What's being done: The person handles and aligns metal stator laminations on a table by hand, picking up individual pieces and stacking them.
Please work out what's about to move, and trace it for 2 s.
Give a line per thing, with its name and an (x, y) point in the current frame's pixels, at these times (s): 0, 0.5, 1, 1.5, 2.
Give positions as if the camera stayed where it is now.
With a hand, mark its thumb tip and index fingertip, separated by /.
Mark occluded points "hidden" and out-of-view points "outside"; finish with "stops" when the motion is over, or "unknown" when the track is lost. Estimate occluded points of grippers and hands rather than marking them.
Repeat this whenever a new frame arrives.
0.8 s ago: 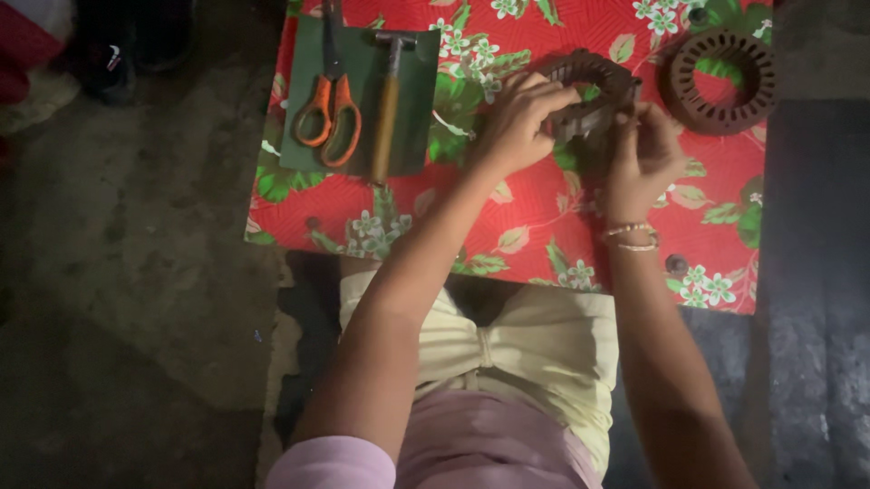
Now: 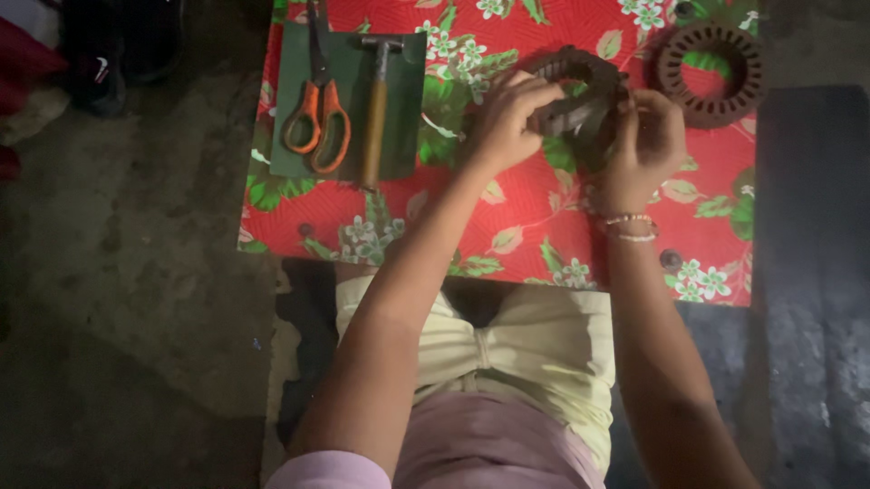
right hand: (633, 102)/(639, 97) (597, 124)/(600, 114) (632, 105)/(636, 100) (601, 124)/(602, 116) (604, 119)/(612, 107)

